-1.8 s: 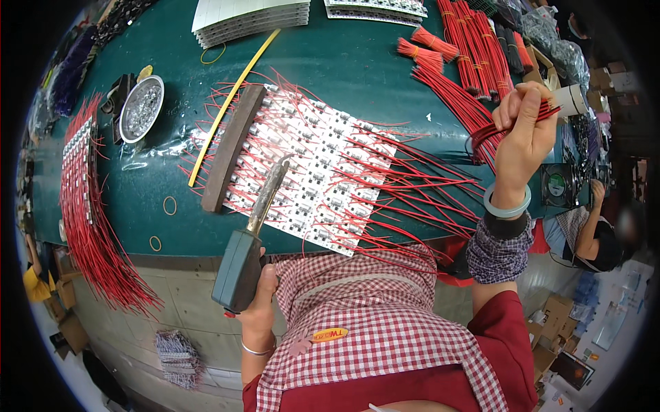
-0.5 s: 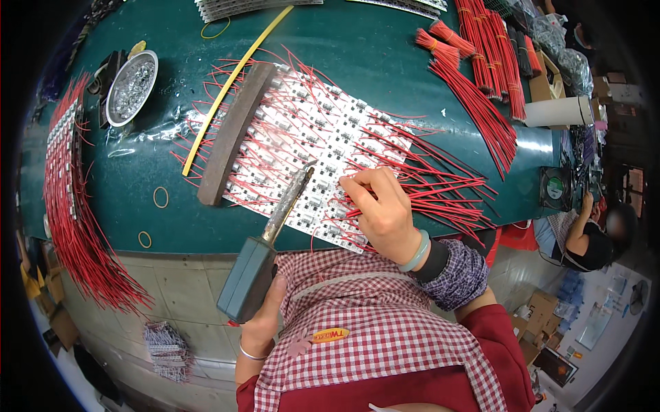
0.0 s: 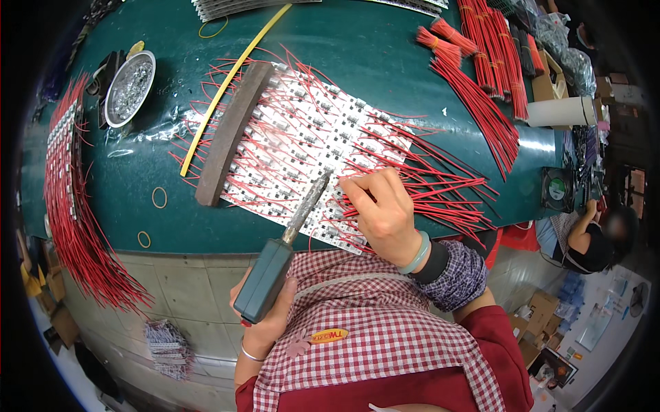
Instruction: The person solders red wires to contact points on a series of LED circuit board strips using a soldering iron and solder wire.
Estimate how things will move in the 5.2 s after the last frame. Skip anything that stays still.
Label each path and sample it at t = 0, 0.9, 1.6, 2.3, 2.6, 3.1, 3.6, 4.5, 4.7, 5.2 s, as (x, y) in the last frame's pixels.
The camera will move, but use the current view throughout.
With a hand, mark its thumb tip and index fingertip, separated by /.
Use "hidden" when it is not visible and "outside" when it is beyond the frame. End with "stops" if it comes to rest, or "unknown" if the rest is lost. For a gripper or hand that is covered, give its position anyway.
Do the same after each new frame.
soldering gun with dark green body: (274, 255) (285, 251) (288, 248) (293, 251) (286, 256) (291, 252) (295, 253) (299, 254) (289, 261) (278, 259)
left hand: (288, 281)/(275, 258) (296, 280)/(285, 270) (297, 277)/(285, 266) (300, 281)/(287, 268) (295, 281)/(283, 265) (299, 281)/(288, 268) (300, 282)/(287, 269) (298, 277)/(288, 270) (298, 284)/(289, 274) (291, 282)/(280, 270)

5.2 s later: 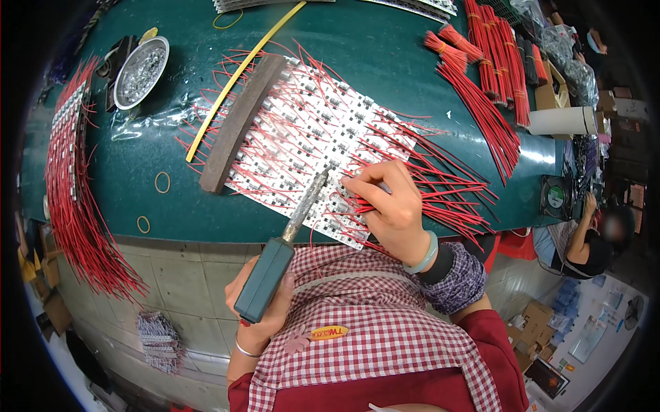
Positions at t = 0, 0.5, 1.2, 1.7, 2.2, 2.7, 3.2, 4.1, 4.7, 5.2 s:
soldering gun with dark green body: (276, 253) (267, 254) (265, 253) (269, 256) (272, 259) (284, 257) (290, 255) (287, 259) (287, 257) (278, 261)
bunch of red wires: (427, 208) (424, 208) (422, 209) (423, 214) (419, 214) (417, 213) stops
right hand: (368, 198)/(352, 177) (361, 202)/(347, 162) (369, 204)/(348, 174) (359, 202)/(347, 181) (355, 207)/(343, 188) stops

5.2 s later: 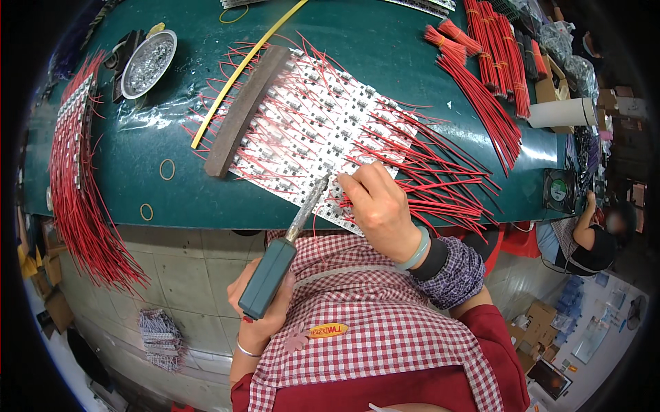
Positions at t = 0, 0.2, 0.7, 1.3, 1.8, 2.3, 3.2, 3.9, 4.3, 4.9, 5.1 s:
soldering gun with dark green body: (278, 252) (285, 248) (285, 248) (285, 249) (289, 246) (279, 254) (264, 254) (264, 257) (268, 261) (277, 259) (280, 258)
right hand: (353, 198)/(344, 177) (355, 196)/(342, 177) (355, 197)/(343, 179) (353, 198)/(343, 180) (351, 196)/(343, 177) (351, 197)/(342, 178) (365, 194)/(347, 160) (352, 199)/(336, 174) (349, 207)/(336, 190) stops

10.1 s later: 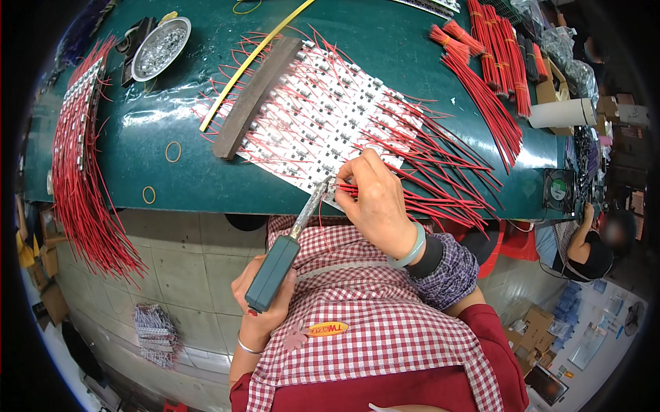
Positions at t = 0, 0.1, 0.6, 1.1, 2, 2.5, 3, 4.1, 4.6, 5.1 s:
soldering gun with dark green body: (284, 249) (285, 250) (275, 255) (270, 255) (248, 253) (254, 259) (261, 264) (258, 262) (260, 263) (273, 261)
bunch of red wires: hidden hidden hidden (416, 204) (407, 214) (417, 221) (409, 219) (414, 221) (408, 217) (405, 215)
left hand: (292, 274)/(283, 264) (292, 274)/(283, 265) (286, 278)/(278, 270) (284, 277)/(275, 267) (267, 277)/(253, 256) unknown

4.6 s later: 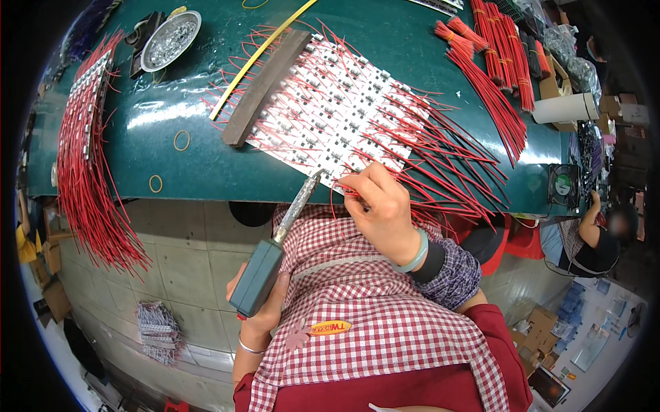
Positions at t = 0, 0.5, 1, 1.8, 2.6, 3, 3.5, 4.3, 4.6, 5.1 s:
soldering gun with dark green body: (267, 253) (280, 252) (276, 249) (270, 252) (272, 249) (262, 252) (260, 253) (266, 247) (262, 250) (268, 246)
left hand: (283, 274)/(274, 266) (289, 276)/(280, 266) (286, 273)/(278, 265) (283, 274)/(275, 265) (282, 274)/(274, 265) (275, 276)/(267, 268) (268, 276)/(259, 256) (274, 270)/(266, 260) stops

